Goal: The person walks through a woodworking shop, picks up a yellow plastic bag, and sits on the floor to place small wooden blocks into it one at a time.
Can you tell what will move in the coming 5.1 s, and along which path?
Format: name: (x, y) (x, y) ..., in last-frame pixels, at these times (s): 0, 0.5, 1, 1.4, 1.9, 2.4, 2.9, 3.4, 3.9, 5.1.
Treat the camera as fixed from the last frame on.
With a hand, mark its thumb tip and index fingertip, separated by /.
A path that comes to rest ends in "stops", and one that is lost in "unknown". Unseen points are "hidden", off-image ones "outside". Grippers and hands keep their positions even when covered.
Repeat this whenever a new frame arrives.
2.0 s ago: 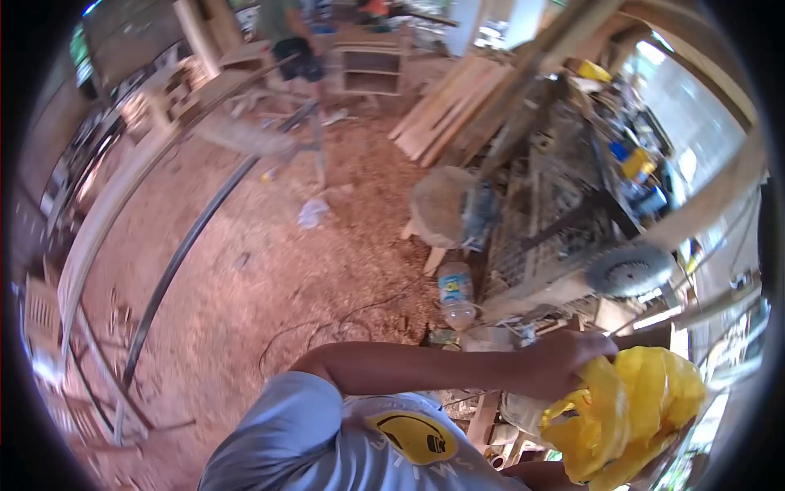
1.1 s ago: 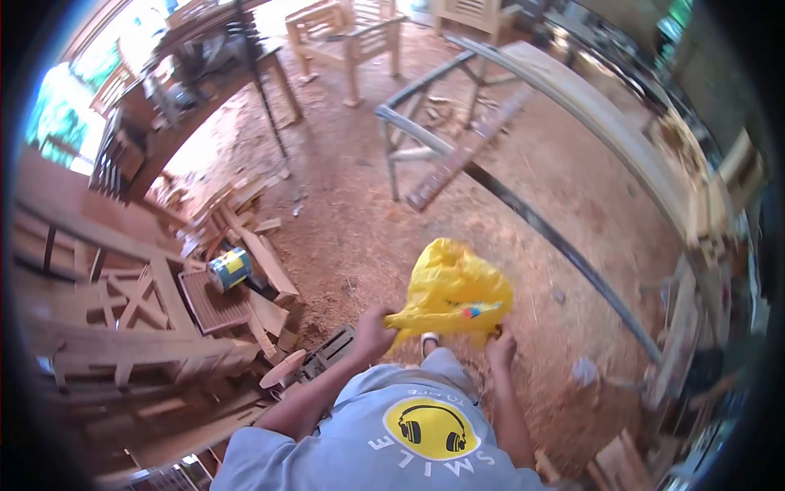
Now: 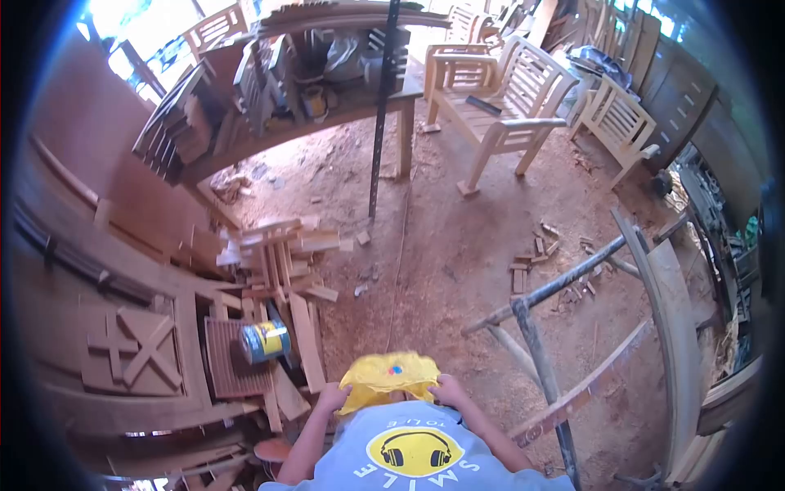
yellow plastic bag: (389, 378) (425, 254) (492, 166) (526, 148) (567, 131) (562, 170) (555, 198) (556, 203) (552, 202) (553, 197)
narrow wooden strip: hidden hidden hidden (541, 257) (541, 257) (541, 257) (541, 257) (541, 257) (541, 257) (545, 209)
flat wooden offcut: hidden hidden hidden (515, 283) (515, 283) (515, 283) (515, 283) (545, 269) hidden hidden
left hand: (352, 387)/(347, 394) (400, 237)/(400, 232) (473, 150)/(471, 155) (518, 138)/(517, 139) (569, 121)/(568, 116) (555, 177)/(558, 174) (559, 203)/(560, 202) (558, 211)/(561, 212) (551, 198)/(555, 199) (553, 195)/(556, 199)
right hand: (430, 389)/(436, 383) (475, 255)/(479, 248) (527, 197)/(533, 198) (515, 202)/(515, 211) (540, 186)/(537, 193) (552, 241)/(551, 246) (522, 276)/(531, 277) (549, 262)/(548, 267) (543, 207)/(547, 209) (545, 212)/(546, 214)

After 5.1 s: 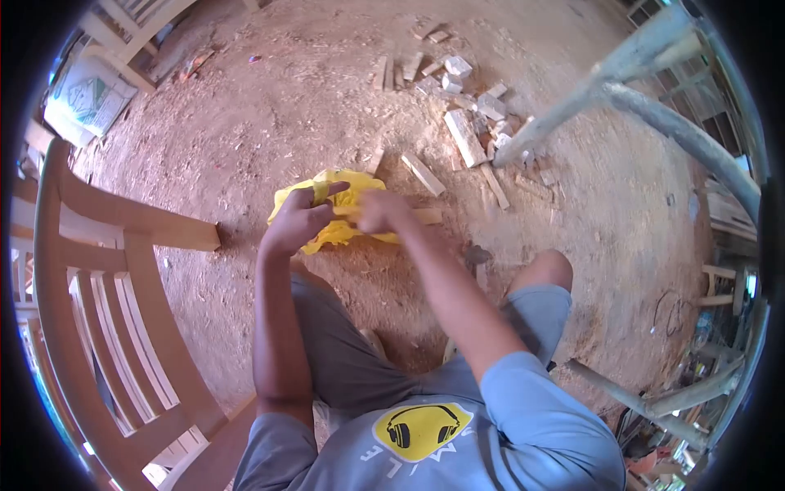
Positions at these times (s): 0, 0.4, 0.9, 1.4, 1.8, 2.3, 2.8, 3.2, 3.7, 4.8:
yellow plastic bag: (334, 209) (346, 208) (345, 204) (337, 205) (316, 206) (314, 208) (313, 199) (331, 204) (347, 203) (339, 208)
short wooden strip: (374, 161) (374, 161) (374, 161) (374, 161) (371, 159) (402, 168) hidden hidden hidden hidden
pale wooden stick: (423, 173) (423, 173) (423, 173) (423, 173) (423, 173) (423, 173) (423, 173) (438, 183) hidden hidden
flat rectangular wooden block: (426, 216) (426, 216) (426, 216) (404, 216) (305, 215) (305, 215) (305, 215) (305, 215) hidden hidden
left hand: (325, 212)/(338, 190) (307, 191)/(309, 163) (324, 189)/(327, 164) (313, 195)/(314, 168) (267, 199)/(258, 172) (271, 214)/(266, 184) (293, 199)/(287, 169) (296, 201)/(296, 176) (312, 185)/(313, 166) (291, 206)/(296, 202)
right hand: (364, 222)/(366, 216) (456, 240)/(474, 235) (435, 222)/(439, 208) (415, 223)/(425, 203) (364, 169)/(361, 162) (402, 190)/(399, 189) (327, 194)/(333, 187) (439, 208)/(438, 200) (344, 221)/(340, 204) (521, 218)/(522, 210)

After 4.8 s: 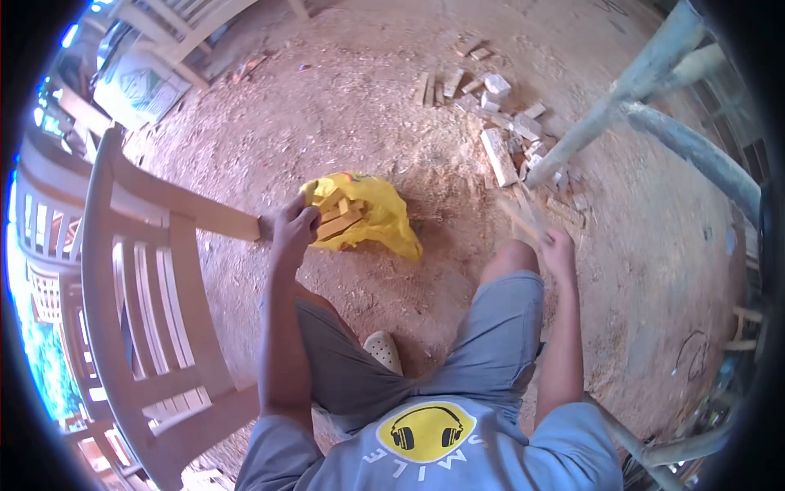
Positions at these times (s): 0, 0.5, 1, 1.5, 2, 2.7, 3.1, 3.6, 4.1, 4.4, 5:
yellow plastic bag: (358, 215) (357, 224) (361, 223) (378, 216) (374, 209) (357, 220) (363, 216) (364, 220) (369, 216) (375, 213) (392, 197)
long thin wooden stick: (524, 206) (524, 206) (524, 206) (573, 203) (500, 199) hidden hidden hidden hidden hidden hidden
dusty wooden strip: (565, 212) (565, 212) (565, 212) (565, 212) (493, 194) (345, 211) (345, 211) (345, 211) (345, 211) (345, 211) hidden
left hand: (315, 209)/(321, 206) (293, 247)/(300, 244) (294, 270)/(298, 265) (317, 258)/(321, 252) (333, 251)/(328, 230) (301, 269)/(292, 249) (313, 265)/(301, 242) (316, 271)/(302, 247) (323, 259)/(314, 236) (327, 250)/(326, 240) (347, 225)/(348, 197)
right hand: (538, 240)/(541, 232) (479, 196)/(472, 193) (525, 224)/(532, 219) (567, 217)/(573, 202) (502, 214)/(504, 187) (581, 230)/(591, 228) (585, 211)/(601, 207) (575, 214)/(589, 209) (563, 205)/(586, 209) (573, 214)/(577, 214) (383, 229)/(370, 218)

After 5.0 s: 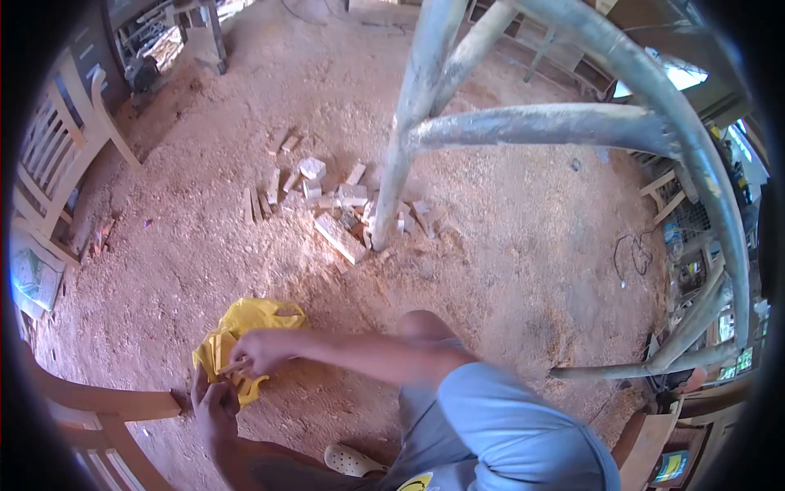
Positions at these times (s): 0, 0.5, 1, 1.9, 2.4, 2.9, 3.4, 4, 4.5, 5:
yellow plastic bag: (245, 344) (193, 390) (182, 350) (174, 289) (176, 301) (194, 304) (190, 321) (182, 333) (179, 333) (183, 320)
large thick wooden block: (340, 238) (340, 238) (340, 238) (232, 249) (193, 320) stops
left hand: (222, 387)/(212, 360) (142, 386)/(138, 361) (108, 329)/(108, 307) (149, 308)/(149, 285) (133, 321)/(133, 305) (162, 334)/(157, 314) (159, 329)/(156, 324) (151, 352)/(158, 354) (159, 362)/(162, 356) (158, 366)/(162, 355)
right hand: (256, 372)/(242, 367) (208, 369)/(202, 345) (197, 270)/(186, 244) (247, 248)/(236, 232) (229, 336)/(229, 331) (244, 307)/(240, 301) (194, 303)/(181, 290) (150, 284)/(149, 258) (205, 335)/(199, 312) (286, 156)/(287, 154)

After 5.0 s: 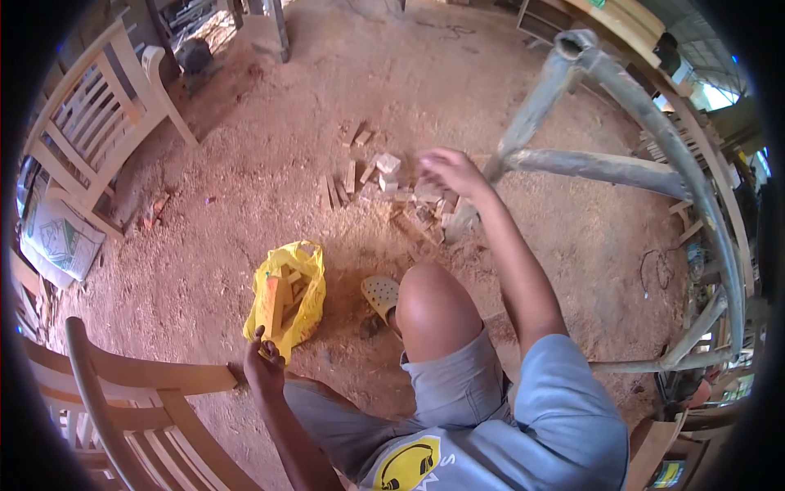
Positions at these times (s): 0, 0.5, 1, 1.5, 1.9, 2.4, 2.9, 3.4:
yellow plastic bag: (287, 296) (278, 264) (248, 182) (272, 161) (273, 180) (251, 181) (260, 184) (271, 178)
small pale wooden cube: (388, 182) (388, 182) (388, 182) (388, 182) (366, 142) hidden hidden hidden
left hand: (256, 340)/(258, 329) (240, 274)/(235, 260) (204, 170)/(202, 165) (234, 159)/(231, 158) (246, 164)/(247, 161) (215, 175)/(222, 164) (209, 189)/(211, 180) (236, 179)/(239, 171)
right hand: (425, 163)/(420, 160) (416, 215)/(423, 206) (426, 188)/(428, 180) (420, 180)/(422, 179) (365, 136)/(373, 134) (268, 190)/(270, 180) (441, 175)/(456, 180) (427, 207)/(452, 194)

